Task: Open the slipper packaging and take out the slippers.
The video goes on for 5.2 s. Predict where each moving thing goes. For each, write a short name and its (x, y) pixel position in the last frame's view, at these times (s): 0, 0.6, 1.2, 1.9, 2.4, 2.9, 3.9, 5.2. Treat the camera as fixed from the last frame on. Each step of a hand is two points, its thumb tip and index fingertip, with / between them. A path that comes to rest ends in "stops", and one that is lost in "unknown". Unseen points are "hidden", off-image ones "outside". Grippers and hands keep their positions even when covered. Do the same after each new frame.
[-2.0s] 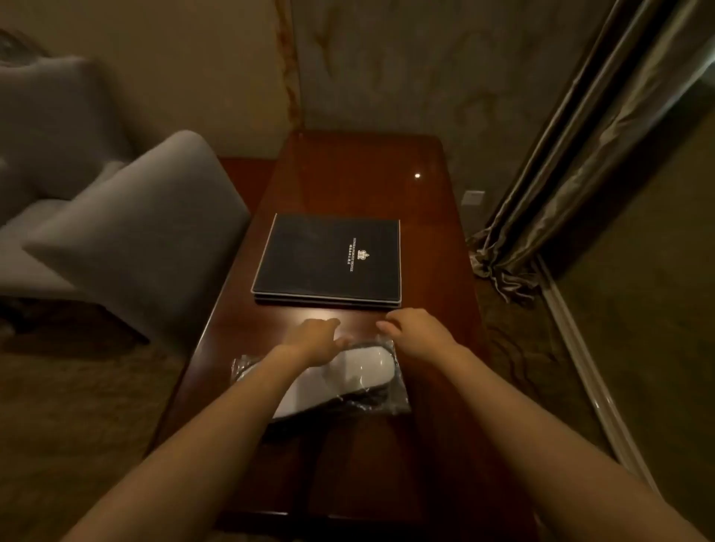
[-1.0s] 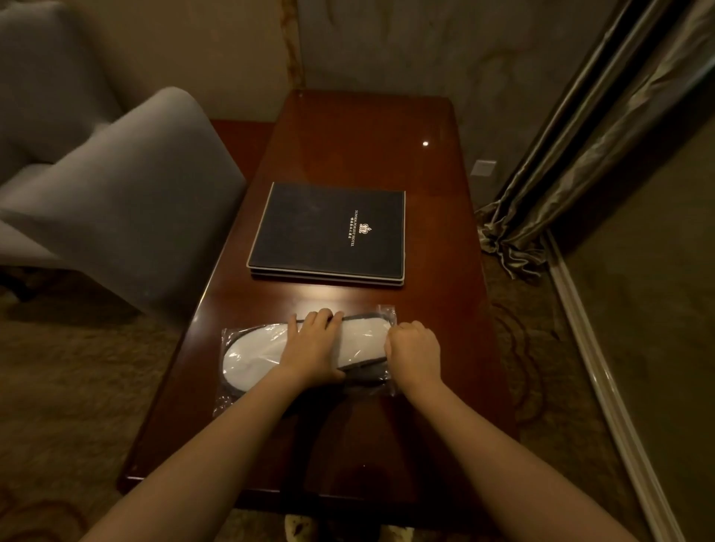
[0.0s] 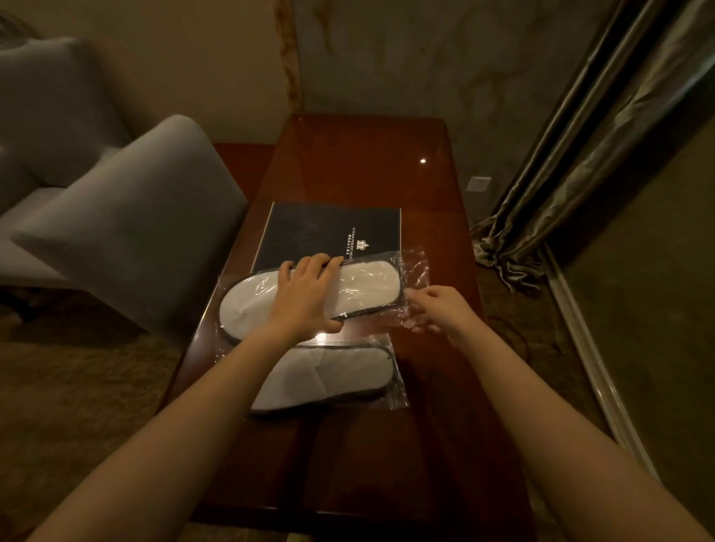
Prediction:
white slipper with dark trim: (313, 298) (316, 293) (324, 285) (345, 290) (400, 262) (416, 236) (363, 267) (352, 253)
stacked pair of white slippers: (322, 377) (322, 377) (322, 377) (322, 377) (322, 377) (322, 377) (315, 369) (307, 306)
clear plastic slipper bag: (322, 298) (317, 293) (304, 290) (305, 289) (292, 265) (319, 285) (300, 295) (300, 295)
clear plastic slipper bag: (328, 375) (328, 375) (328, 375) (328, 375) (328, 375) (328, 375) (320, 367) (317, 303)
left hand: (345, 321)/(339, 255) (344, 322)/(340, 255) (321, 328)/(324, 250) (323, 325)/(338, 248) (294, 304)/(306, 248) (328, 311)/(318, 270) (350, 397)/(351, 329) (348, 336)/(347, 258)
right hand: (405, 292)/(402, 302) (387, 270)/(392, 261) (381, 294)/(382, 240) (394, 326)/(378, 243) (445, 302)/(442, 227) (431, 289)/(461, 237) (380, 313)/(401, 274) (414, 268)/(420, 258)

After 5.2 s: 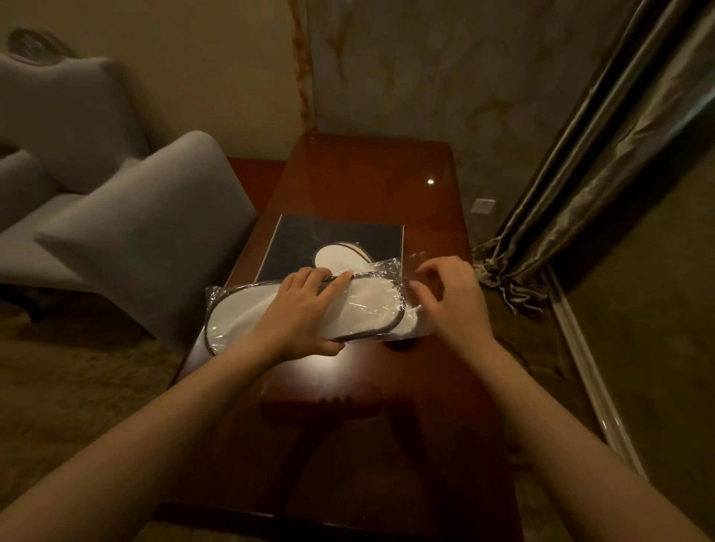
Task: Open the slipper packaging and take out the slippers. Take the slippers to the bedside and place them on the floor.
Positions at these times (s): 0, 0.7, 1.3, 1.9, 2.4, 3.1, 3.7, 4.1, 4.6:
white slipper with dark trim: (349, 264) (349, 264) (349, 264) (349, 264) (349, 264) (380, 266) (393, 252) (368, 223) outside
stacked pair of white slippers: (305, 313) (335, 303) (322, 320) (355, 322) (428, 267) (417, 252) (416, 264) (397, 229) (150, 253)
clear plastic slipper bag: (315, 310) (312, 305) (291, 318) (296, 323) (290, 331) (292, 357) stops
left hand: (344, 345)/(347, 269) (334, 344)/(344, 264) (331, 355)/(347, 282) (323, 360)/(339, 287) (289, 348)/(317, 310) (366, 296)/(353, 300) (367, 275)/(359, 279) (336, 245)/(322, 252) (58, 300)/(56, 303)
right hand: (410, 281)/(417, 272) (413, 284)/(416, 270) (374, 355)/(361, 273) (402, 353)/(391, 278) (454, 324)/(476, 263) (405, 296)/(455, 260) (433, 275)/(447, 278) (416, 242)/(423, 244) (176, 263)/(197, 259)

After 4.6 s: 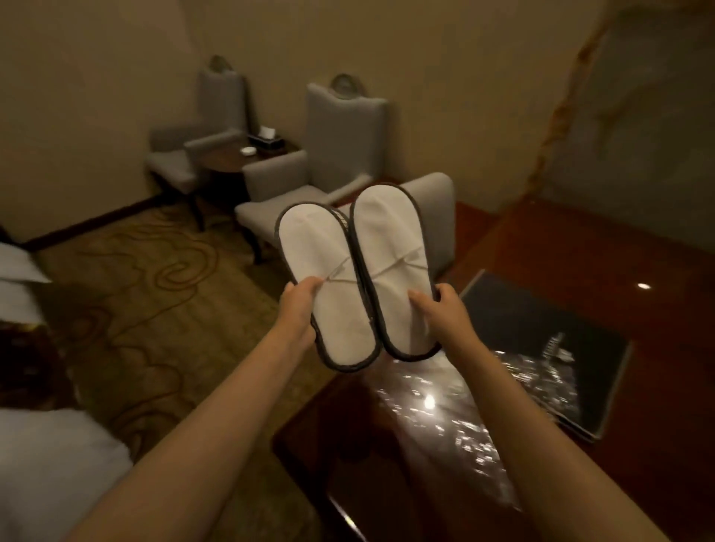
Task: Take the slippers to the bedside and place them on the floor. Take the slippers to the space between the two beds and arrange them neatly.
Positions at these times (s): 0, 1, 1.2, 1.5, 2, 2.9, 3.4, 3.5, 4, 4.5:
white slipper with dark trim: (328, 286) (12, 252) (8, 229) (0, 214) outside (82, 297) (113, 355) (113, 360) (107, 356) (50, 291)
stacked pair of white slippers: (394, 272) (112, 258) (90, 234) (72, 226) (55, 222) (96, 304) (111, 357) (106, 364) (104, 367) (86, 308)
left hand: (324, 280)/(316, 279) (44, 275)/(47, 281) (30, 254)/(33, 263) (18, 243)/(17, 250) (10, 238)/(6, 244) (97, 320)/(92, 330) (119, 373)/(116, 381) (119, 377)/(117, 386) (114, 373)/(110, 383) (77, 318)/(72, 327)
right hand: (411, 288)/(422, 290) (111, 253)/(128, 252) (92, 228)/(106, 227) (74, 220)/(87, 219) (58, 214)/(67, 214) (105, 295)/(103, 297) (115, 350)/(114, 351) (112, 356)/(109, 358) (110, 357)/(108, 355) (59, 306)/(39, 309)

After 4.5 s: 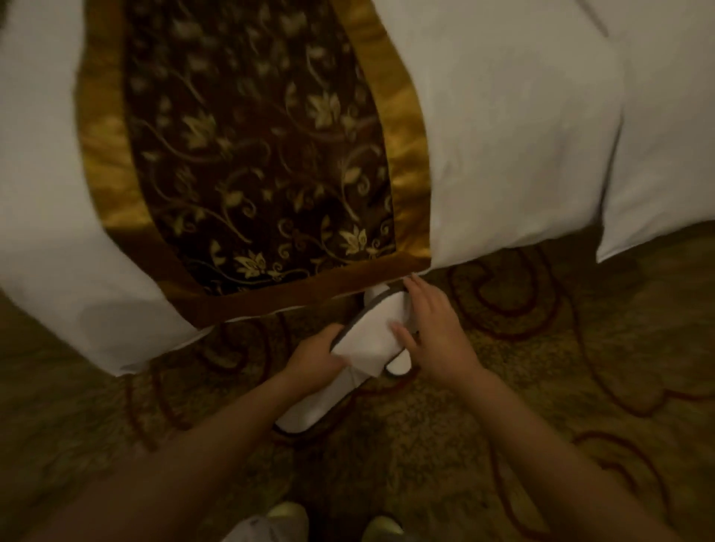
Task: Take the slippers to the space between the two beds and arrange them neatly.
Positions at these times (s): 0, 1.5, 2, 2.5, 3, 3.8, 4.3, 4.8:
white slipper with dark trim: (355, 324) hidden outside outside outside outside outside outside
white slipper with crumpled upper: (349, 360) outside outside outside outside outside outside outside

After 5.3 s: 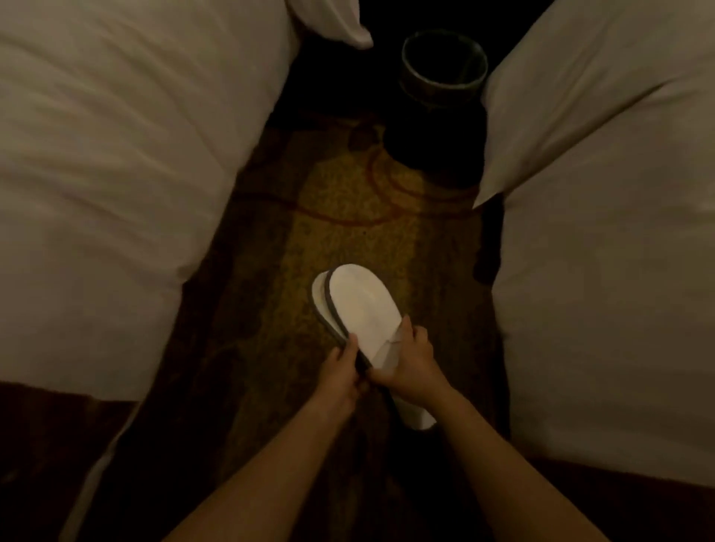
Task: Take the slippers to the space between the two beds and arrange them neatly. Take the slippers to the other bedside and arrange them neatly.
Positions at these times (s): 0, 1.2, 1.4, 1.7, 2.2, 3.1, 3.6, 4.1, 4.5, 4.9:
white slipper with dark trim: (379, 339) (393, 322) (393, 322) (393, 322) (393, 322) (393, 320) (393, 322) (471, 315) (471, 315) hidden
white slipper with crumpled upper: (337, 318) (363, 352) (367, 361) (368, 386) (376, 396) stops
left hand: (356, 336)/(361, 336) (353, 335)/(342, 331) (324, 321)/(296, 320) (318, 351)/(317, 345) (322, 369)/(321, 355) (352, 326)/(351, 299) (353, 329)/(351, 303) (364, 351)/(358, 338) outside unknown
right hand: (361, 369)/(405, 312) (401, 376)/(391, 354) (404, 374)/(401, 362) (406, 394)/(406, 385) (439, 395)/(437, 400) (440, 355)/(444, 334) (437, 356)/(445, 332) (446, 375)/(466, 372) unknown

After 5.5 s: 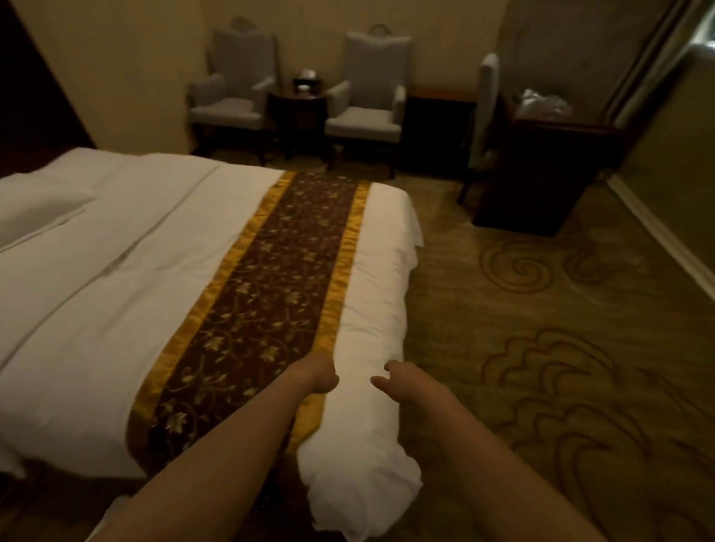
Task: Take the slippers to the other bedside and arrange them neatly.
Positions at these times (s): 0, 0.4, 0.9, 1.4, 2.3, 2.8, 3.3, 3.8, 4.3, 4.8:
left hand: (335, 371)/(328, 372) (474, 343)/(461, 344) (512, 295)/(497, 303) (504, 220)/(497, 226) (479, 160)/(470, 164) (451, 136)/(447, 141) (418, 126)/(414, 133) (389, 129)/(389, 136) (343, 121)/(345, 128) (329, 134)/(331, 141)
right hand: (371, 374)/(389, 364) (504, 354)/(513, 356) (544, 298)/(549, 301) (539, 219)/(542, 223) (499, 161)/(497, 162) (471, 131)/(469, 133) (430, 124)/(426, 127) (395, 123)/(393, 127) (346, 119)/(344, 124) (316, 129)/(311, 134)

